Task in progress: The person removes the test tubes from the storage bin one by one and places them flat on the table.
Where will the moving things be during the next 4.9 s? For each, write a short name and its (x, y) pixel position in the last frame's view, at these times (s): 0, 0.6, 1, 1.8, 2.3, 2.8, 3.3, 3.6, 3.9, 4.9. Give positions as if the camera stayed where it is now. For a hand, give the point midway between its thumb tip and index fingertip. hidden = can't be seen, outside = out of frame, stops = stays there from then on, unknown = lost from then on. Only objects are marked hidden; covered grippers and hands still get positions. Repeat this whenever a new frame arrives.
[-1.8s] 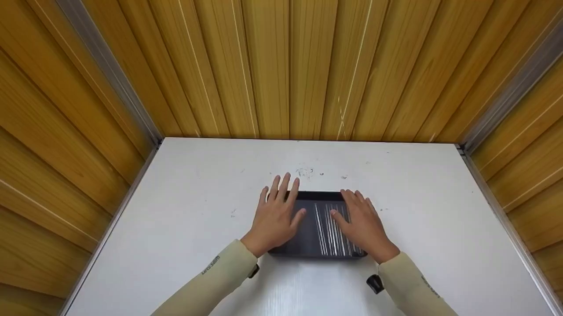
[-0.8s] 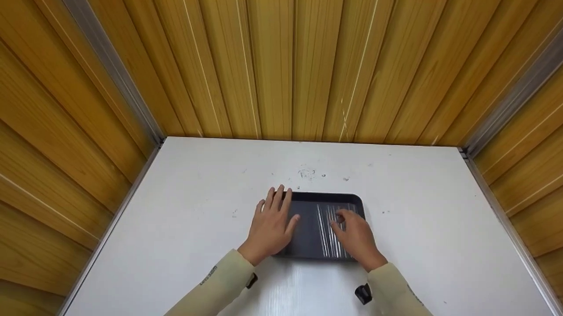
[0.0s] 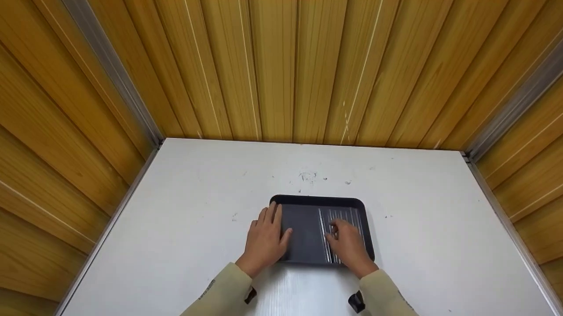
clear glass test tube: (325, 235) (323, 235) (323, 234) (323, 232) (327, 230) (334, 231) (338, 228) (341, 227) (345, 228) (366, 229)
left hand: (290, 219) (282, 222) (279, 224) (273, 228) stops
right hand: (332, 232) (325, 233) (325, 233) (325, 230) (330, 227) (336, 227) (340, 225) (344, 224) (347, 224) (369, 227)

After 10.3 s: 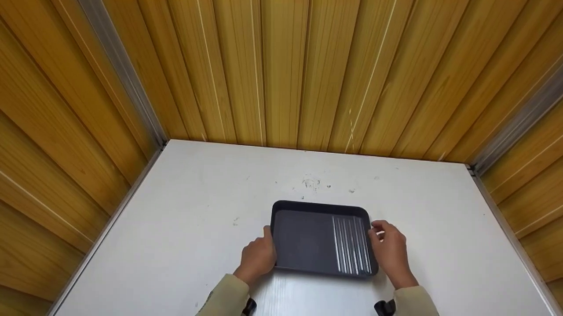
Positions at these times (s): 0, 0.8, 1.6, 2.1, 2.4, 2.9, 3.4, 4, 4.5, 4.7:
right hand: (376, 230) (363, 233) (353, 236) (348, 237) (345, 239) (342, 239) (340, 242) (336, 241) stops

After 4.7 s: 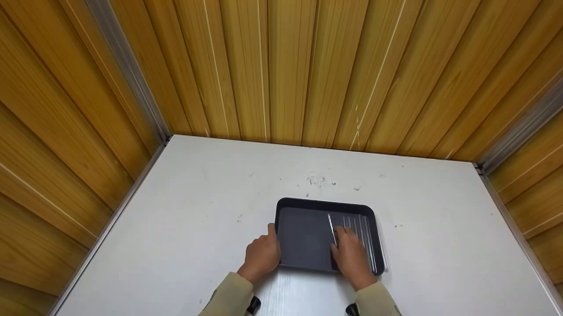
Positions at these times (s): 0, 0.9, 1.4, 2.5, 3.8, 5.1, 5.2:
clear glass test tube: (335, 241) (336, 239) (341, 238) (353, 235) (371, 235) (388, 237) (389, 237)
right hand: (338, 240) (339, 238) (344, 235) (356, 231) (374, 231) (394, 234) (394, 235)

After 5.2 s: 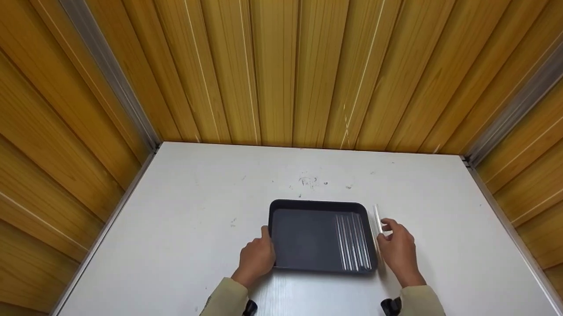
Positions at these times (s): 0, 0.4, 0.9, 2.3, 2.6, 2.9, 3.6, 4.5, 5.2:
clear glass test tube: (341, 241) (341, 241) (341, 241) (341, 241) (341, 241) (341, 241) (341, 241) (341, 241) (329, 247)
right hand: (386, 230) (387, 234) (388, 237) (385, 234) (383, 232) (379, 231) (361, 232) (347, 239) (339, 243)

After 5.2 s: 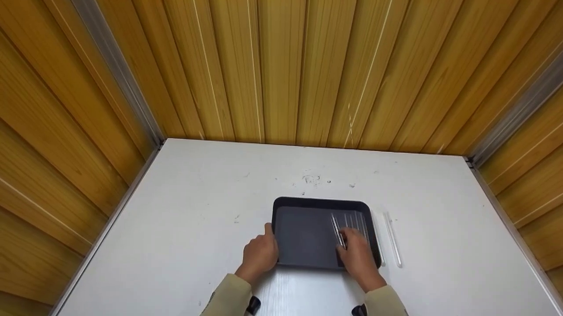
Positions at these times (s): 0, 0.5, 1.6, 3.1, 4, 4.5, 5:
clear glass test tube: (340, 239) (337, 239) (338, 237) (353, 232) (365, 230) (372, 229) (377, 230)
right hand: (343, 241) (340, 242) (343, 237) (357, 231) (368, 229) (378, 230) (383, 231)

